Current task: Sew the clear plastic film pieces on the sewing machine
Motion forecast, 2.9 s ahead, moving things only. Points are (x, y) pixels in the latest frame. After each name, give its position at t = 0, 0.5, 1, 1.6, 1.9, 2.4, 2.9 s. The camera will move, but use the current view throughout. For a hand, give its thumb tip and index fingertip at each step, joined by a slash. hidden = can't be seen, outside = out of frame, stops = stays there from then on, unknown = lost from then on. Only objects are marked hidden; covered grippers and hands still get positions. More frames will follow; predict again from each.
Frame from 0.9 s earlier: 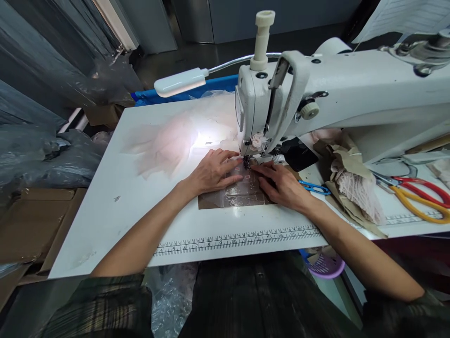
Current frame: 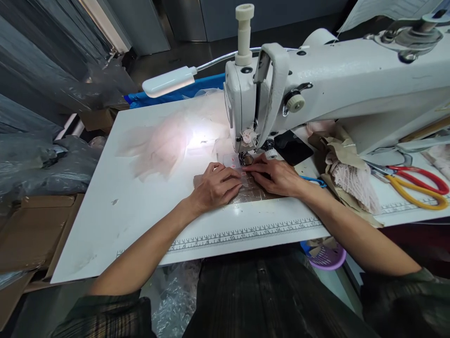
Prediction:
clear plastic film piece: (242, 177) (241, 177) (237, 171) (234, 162) (232, 159) (228, 152) (226, 150)
left hand: (240, 185)/(240, 186) (240, 193)/(242, 191) (238, 197)/(242, 190) (238, 191)/(241, 176) (237, 187)/(241, 172) (238, 184)/(239, 166) (237, 182)/(239, 163)
right hand: (254, 174)/(243, 170) (253, 177)/(242, 173) (251, 180)/(241, 173) (253, 177)/(241, 169) (251, 176)/(241, 169) (256, 169)/(246, 164) (255, 165)/(255, 170)

